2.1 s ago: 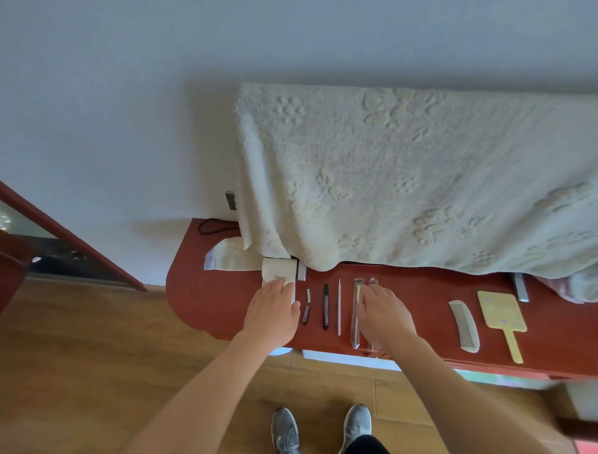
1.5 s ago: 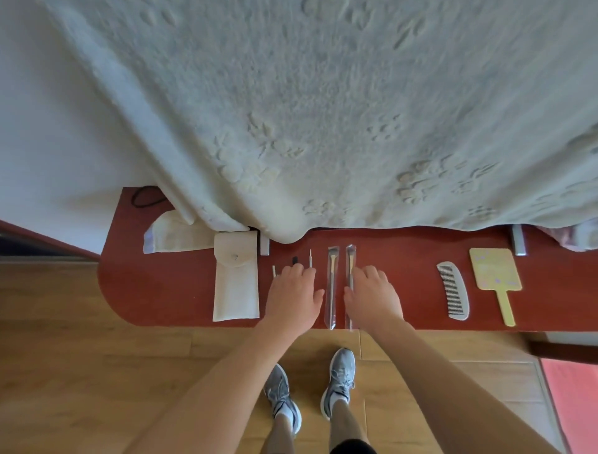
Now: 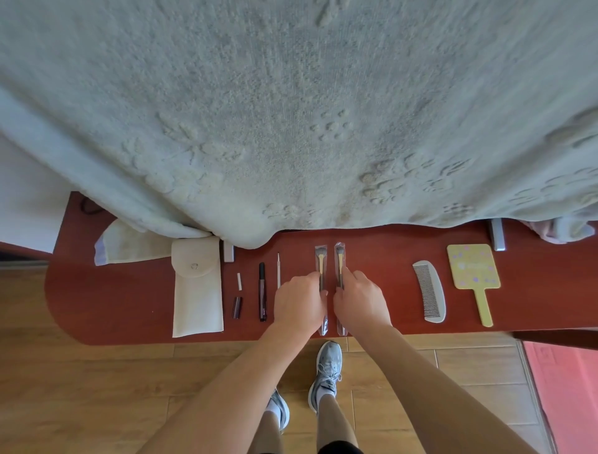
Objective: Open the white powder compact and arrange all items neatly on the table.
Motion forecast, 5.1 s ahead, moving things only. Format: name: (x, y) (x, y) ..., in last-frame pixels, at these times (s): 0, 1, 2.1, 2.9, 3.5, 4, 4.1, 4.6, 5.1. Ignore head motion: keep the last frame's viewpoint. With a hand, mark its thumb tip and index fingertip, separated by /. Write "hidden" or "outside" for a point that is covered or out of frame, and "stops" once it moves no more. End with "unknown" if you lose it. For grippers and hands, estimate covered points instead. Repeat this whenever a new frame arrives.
makeup brush in clear sleeve: (321, 288) (315, 273) stops
makeup brush in clear sleeve: (340, 285) (330, 278) stops
thin white cosmetic stick: (278, 275) (282, 287) (294, 280) (308, 282) (309, 283) (309, 282) (309, 282) (317, 318) (317, 318)
black makeup pen: (263, 291) (263, 291) (269, 281) (288, 281) (291, 284) (288, 286) (287, 288) (281, 299) (273, 312)
left hand: (327, 284)/(320, 277) (280, 277)/(275, 262) (275, 284)/(271, 276) (296, 282)/(290, 271) (300, 283)/(294, 273) (298, 283)/(292, 272) (296, 283)/(289, 269) (257, 291)/(249, 269) (236, 313)/(233, 284)
right hand: (341, 286)/(338, 282) (308, 282)/(312, 279) (292, 287)/(293, 292) (308, 288)/(308, 294) (309, 288)/(310, 293) (309, 286)/(311, 291) (310, 285)/(311, 290) (278, 281)/(280, 266) (244, 287)/(241, 262)

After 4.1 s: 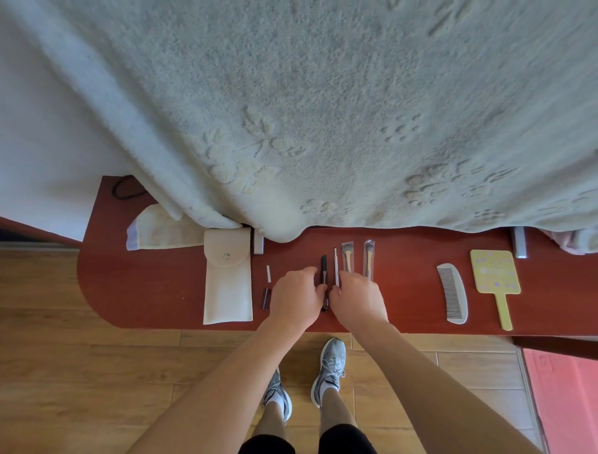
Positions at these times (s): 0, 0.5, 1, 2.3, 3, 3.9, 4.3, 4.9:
thin white cosmetic stick: (336, 278) (347, 310) stops
black makeup pen: (324, 282) (326, 288) (328, 296) stops
small white cap: (268, 273) (268, 273) (268, 273) (307, 269) (316, 272) stops
short dark cosmetic tube: (266, 299) (265, 298) (265, 298) (301, 304) (317, 306) stops
left hand: (326, 278)/(318, 265) (289, 283)/(281, 262) (266, 303)/(264, 276) (305, 311)/(303, 285) (321, 312)/(318, 286) (322, 311)/(316, 285) (321, 311)/(316, 284) (310, 308)/(301, 278)
right hand: (340, 281)/(340, 286) (310, 275)/(311, 261) (275, 280)/(271, 255) (307, 278)/(305, 256) (317, 281)/(314, 259) (319, 280)/(314, 258) (318, 280)/(314, 257) (315, 280)/(313, 253)

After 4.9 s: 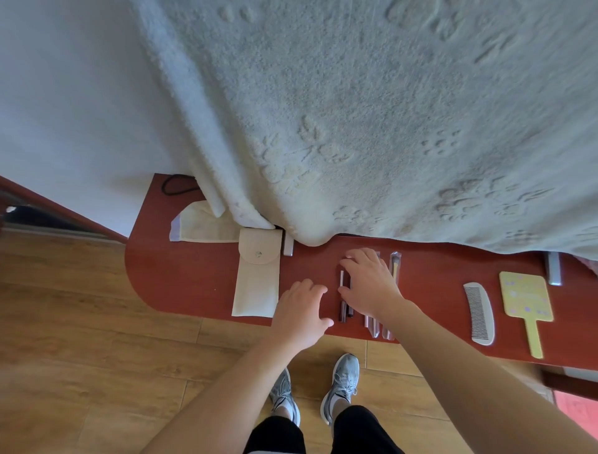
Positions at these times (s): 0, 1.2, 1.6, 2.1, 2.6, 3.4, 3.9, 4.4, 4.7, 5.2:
cream snap pouch: (258, 272) (259, 269) (258, 269) (285, 277) (309, 276) (320, 278) (321, 279) stops
left hand: (334, 312)/(326, 282) (284, 287)/(244, 268) (281, 284)/(245, 270) (306, 292)/(276, 275) (329, 292)/(301, 275) (340, 288)/(304, 268) (328, 284)/(303, 269) stops
right hand: (340, 285)/(340, 259) (402, 306)/(413, 271) stops

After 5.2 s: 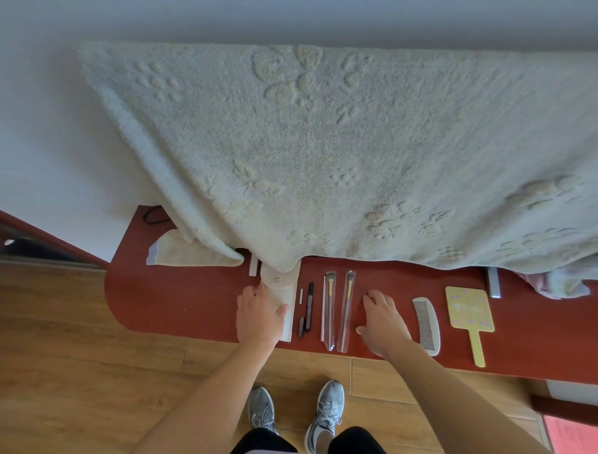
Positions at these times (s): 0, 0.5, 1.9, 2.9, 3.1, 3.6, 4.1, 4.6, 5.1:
white comb: (428, 326) (428, 326) (431, 326) (393, 315) (380, 313) (370, 312) stops
yellow hand mirror: (471, 315) (471, 315) (471, 314) (440, 307) (425, 304) (406, 301) stops
left hand: (287, 301)/(266, 289) (307, 295)/(292, 273) (443, 341)/(434, 310) (403, 328)/(401, 295) (390, 326)/(388, 293) (379, 324)/(374, 295) (379, 325)/(374, 296) (379, 325)/(374, 295) (383, 322)/(375, 292)
right hand: (354, 321)/(364, 289) (369, 314)/(381, 285) (474, 336)/(474, 315) (445, 331)/(443, 312) (429, 327)/(426, 308) (409, 323)/(408, 305) (408, 324)/(406, 305) (407, 323)/(406, 303) (404, 317)/(408, 302)

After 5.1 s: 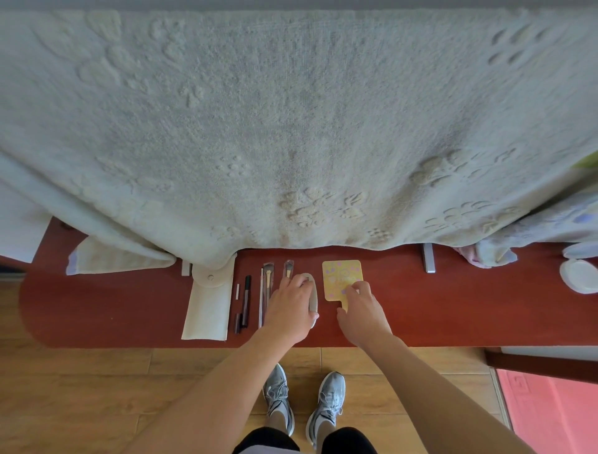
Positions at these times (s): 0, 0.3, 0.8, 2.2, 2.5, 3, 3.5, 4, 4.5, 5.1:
left hand: (319, 309)/(312, 280) (326, 307)/(318, 275) (353, 289)/(345, 267) (573, 361)/(550, 326) (597, 363)/(568, 334) (592, 306)/(569, 304) outside/(588, 271) (587, 287)/(560, 256) (560, 301)/(538, 267) (547, 303)/(525, 269)
right hand: (340, 303)/(345, 287) (353, 298)/(356, 277) (398, 295)/(402, 281) outside outside outside outside outside (581, 291)/(592, 265) (579, 292)/(585, 266)

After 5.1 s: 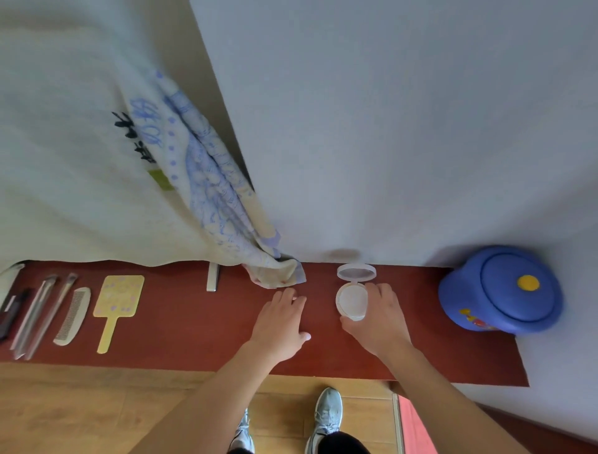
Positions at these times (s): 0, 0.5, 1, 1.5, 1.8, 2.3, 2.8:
white powder compact: (354, 294) (278, 306) (204, 306) (171, 306) (164, 305) stops
left hand: (313, 329)/(305, 291) (235, 340)/(232, 302) (169, 345)/(169, 311) (145, 345)/(146, 319) stops
right hand: (343, 318)/(364, 290) (263, 331)/(290, 298) (188, 331)/(215, 299) (155, 330)/(183, 298) (149, 330)/(176, 299) (146, 331)/(175, 302) (144, 331)/(177, 303)

